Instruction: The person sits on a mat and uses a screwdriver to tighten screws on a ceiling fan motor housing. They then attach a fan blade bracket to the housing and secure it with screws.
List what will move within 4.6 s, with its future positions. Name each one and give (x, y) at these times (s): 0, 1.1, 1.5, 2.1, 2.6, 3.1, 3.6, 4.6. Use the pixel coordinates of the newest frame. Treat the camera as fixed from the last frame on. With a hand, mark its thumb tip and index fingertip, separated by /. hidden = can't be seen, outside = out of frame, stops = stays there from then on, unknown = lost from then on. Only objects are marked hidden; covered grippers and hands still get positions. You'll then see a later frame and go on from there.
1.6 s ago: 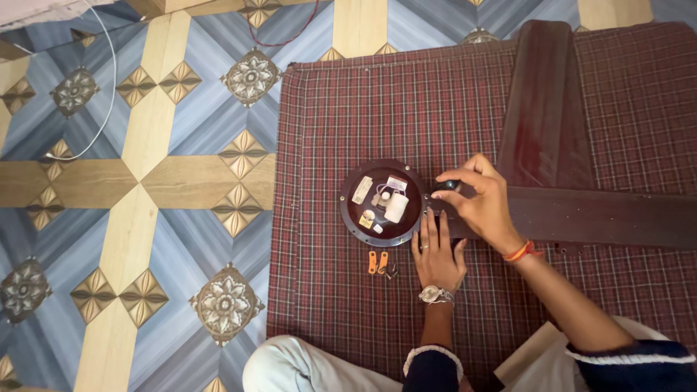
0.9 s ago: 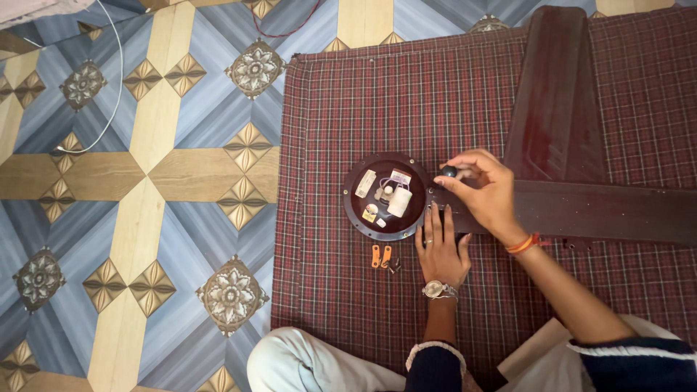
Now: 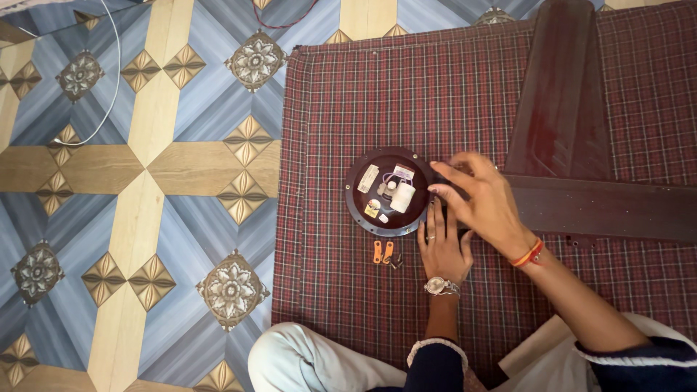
black-handled screwdriver: (441, 177) (448, 171) (453, 168) (450, 178) (451, 173) (452, 173) (449, 172) (446, 171)
right hand: (438, 190)/(437, 166) (449, 177)/(447, 156) (459, 173)/(453, 150) (458, 179)/(439, 169) (447, 180)/(449, 163) (455, 174)/(456, 161) (448, 179)/(447, 159) (443, 182)/(447, 159)

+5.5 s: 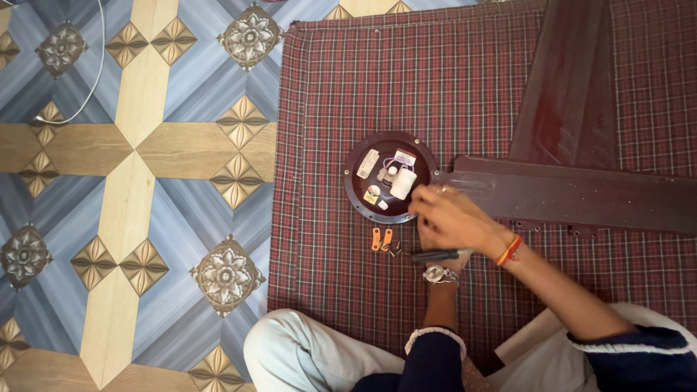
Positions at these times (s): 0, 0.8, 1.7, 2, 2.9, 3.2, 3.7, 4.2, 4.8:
black-handled screwdriver: (439, 255) (473, 156) (466, 159) (460, 161) (453, 164) (451, 168) (454, 165) (450, 172) (455, 163)
right hand: (420, 223)/(411, 210) (469, 169)/(469, 160) (463, 168)/(474, 133) (456, 167)/(461, 143) (444, 180)/(457, 153) (454, 176)/(453, 159) (458, 166)/(457, 148) (462, 165)/(482, 152) (462, 165)/(457, 140)

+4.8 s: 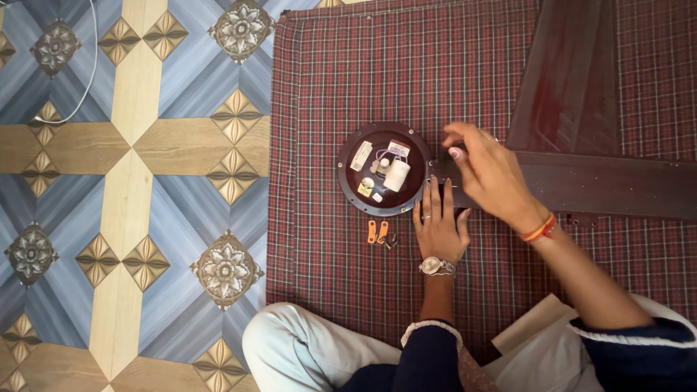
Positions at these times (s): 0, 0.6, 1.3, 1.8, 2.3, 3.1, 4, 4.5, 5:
right hand: (454, 153)/(448, 127) (444, 164)/(436, 138) (440, 167)/(431, 146) (443, 165)/(436, 146) (448, 162)/(442, 140) (453, 154)/(447, 133) (450, 155)/(451, 136) (447, 155)/(458, 136) (454, 152)/(451, 143)

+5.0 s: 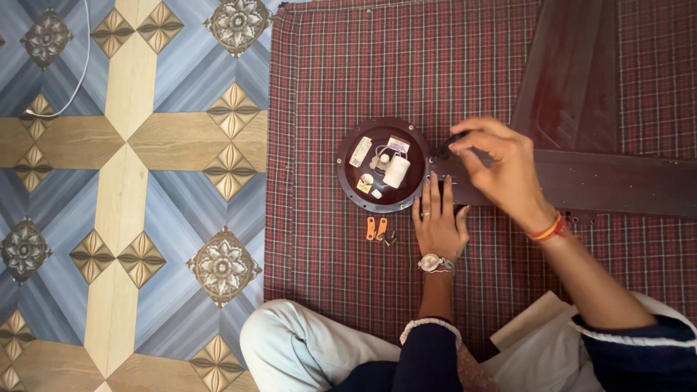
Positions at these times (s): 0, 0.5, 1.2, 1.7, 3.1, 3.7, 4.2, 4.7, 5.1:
black-handled screwdriver: (451, 143) (451, 147) (451, 144) (451, 143) (422, 221) (429, 222) (486, 130) (476, 132) (460, 137)
right hand: (456, 148)/(453, 139) (450, 148)/(449, 134) (451, 152)/(448, 130) (451, 151)/(448, 125) (452, 196)/(424, 171) (445, 231)/(444, 223) (467, 140)/(480, 121) (455, 146)/(472, 126) (440, 157)/(450, 134)

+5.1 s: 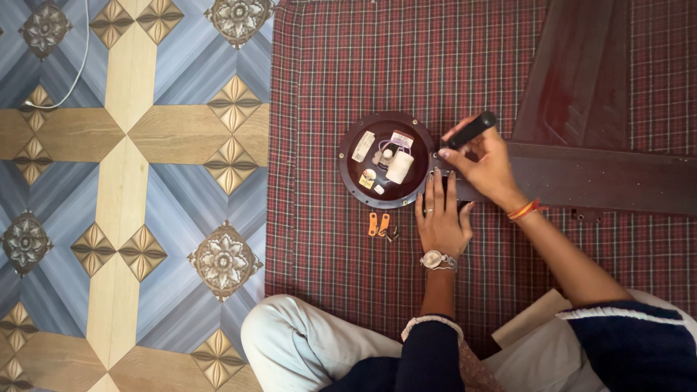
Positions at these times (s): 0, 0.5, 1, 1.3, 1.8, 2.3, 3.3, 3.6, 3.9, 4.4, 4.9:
black-handled screwdriver: (466, 133) (456, 135) (462, 137) (456, 136) (460, 149) (466, 144) (444, 154) (444, 152) (443, 153) (446, 151) (454, 151)
right hand: (445, 153)/(456, 130) (443, 150)/(455, 130) (442, 151)/(449, 131) (449, 150)/(447, 129) (440, 156)/(452, 136) (446, 151)/(451, 142) (457, 158)/(432, 131) (435, 160)/(436, 122) (449, 156)/(440, 138) (445, 156)/(433, 131) (443, 159)/(438, 138)

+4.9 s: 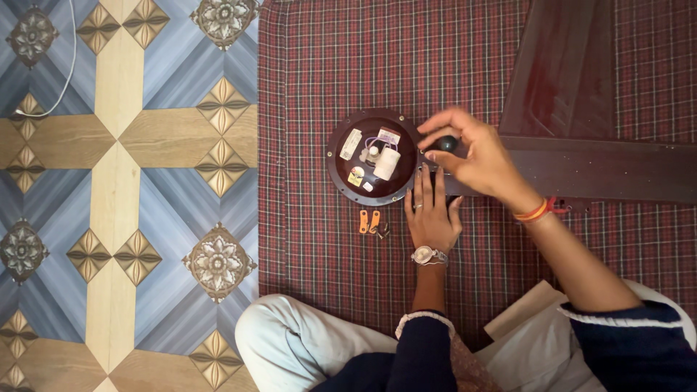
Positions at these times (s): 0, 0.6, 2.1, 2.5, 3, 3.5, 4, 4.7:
black-handled screwdriver: (442, 145) (438, 138) (451, 165) (448, 162) (455, 166) (463, 159) (450, 160) (451, 160)
right hand: (431, 154)/(425, 132) (445, 146)/(432, 124) (458, 174)/(452, 153) (453, 169)/(451, 146) (467, 176)/(459, 144) (469, 164)/(480, 148) (464, 158)/(472, 139) (461, 168)/(465, 151)

